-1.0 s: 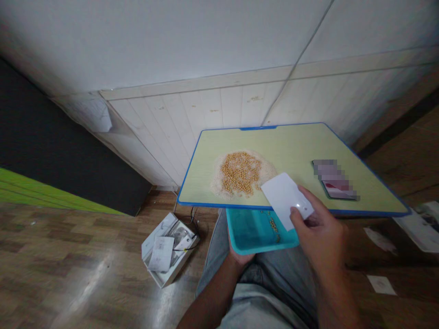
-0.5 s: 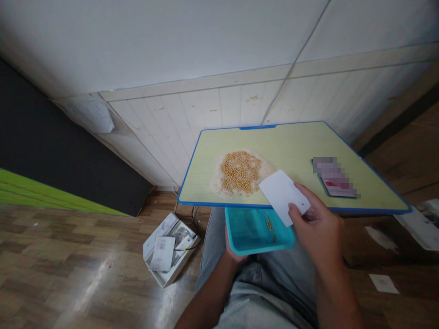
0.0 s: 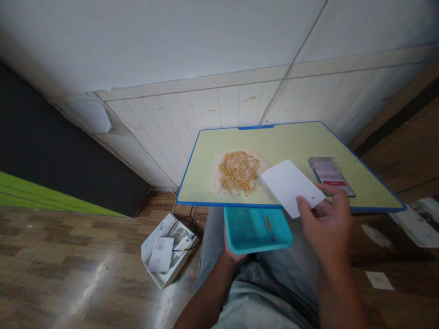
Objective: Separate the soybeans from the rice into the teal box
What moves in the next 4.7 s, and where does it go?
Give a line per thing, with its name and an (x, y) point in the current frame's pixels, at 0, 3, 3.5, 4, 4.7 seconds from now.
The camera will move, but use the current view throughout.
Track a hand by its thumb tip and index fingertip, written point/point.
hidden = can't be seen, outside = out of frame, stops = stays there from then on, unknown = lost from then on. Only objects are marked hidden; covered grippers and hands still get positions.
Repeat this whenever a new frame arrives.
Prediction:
white plastic card: (292, 187) (277, 194) (278, 196) stops
right hand: (294, 197)/(307, 186) (288, 197)/(287, 194) (289, 198)/(289, 196) (289, 199)/(288, 196) (292, 200)/(292, 199)

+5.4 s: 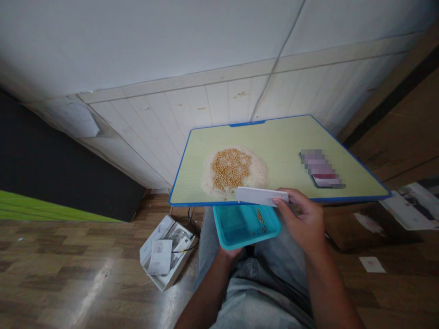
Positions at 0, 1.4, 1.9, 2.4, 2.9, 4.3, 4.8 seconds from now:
white plastic card: (262, 196) (255, 191) (267, 189) (266, 189) (261, 191) (254, 194) (259, 191)
right hand: (274, 197)/(270, 197) (266, 194)/(263, 192) (276, 192)/(276, 190) (275, 193)/(274, 191) (272, 195)/(270, 193) stops

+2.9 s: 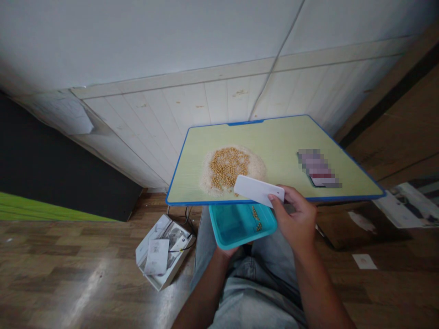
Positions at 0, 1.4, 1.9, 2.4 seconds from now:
white plastic card: (259, 191) (252, 193) (257, 190) (251, 195)

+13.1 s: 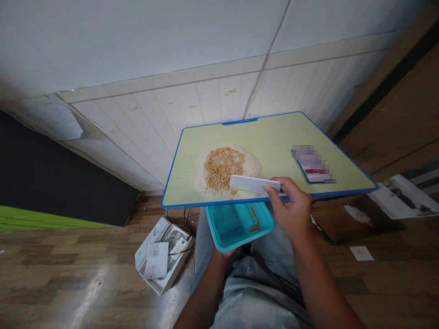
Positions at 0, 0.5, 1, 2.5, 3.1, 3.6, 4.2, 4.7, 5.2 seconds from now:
white plastic card: (255, 186) (249, 192) (255, 192) (249, 198) (261, 194) (254, 197) (270, 190) (268, 189) (265, 188)
right hand: (265, 186)/(264, 187) (256, 196)/(261, 199) (260, 196)/(267, 199) (253, 204)/(261, 205) (263, 200)/(274, 203) (257, 203)/(266, 205) (272, 194)/(284, 197) (272, 193)/(282, 196) (270, 192)/(278, 193)

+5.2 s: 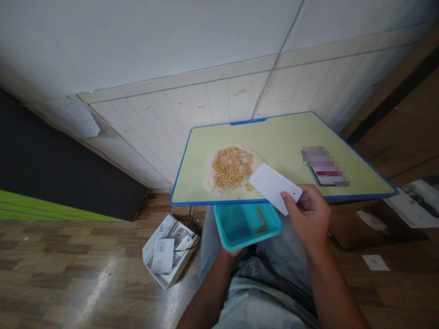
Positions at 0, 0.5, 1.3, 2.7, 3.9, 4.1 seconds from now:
white plastic card: (275, 188) (273, 185) (269, 184) (267, 186) (266, 193) (266, 195)
right hand: (280, 193)/(288, 194) (278, 190)/(284, 191) (275, 188)/(280, 189) (275, 188)/(277, 192) (276, 193)/(274, 198) (275, 195)/(275, 200)

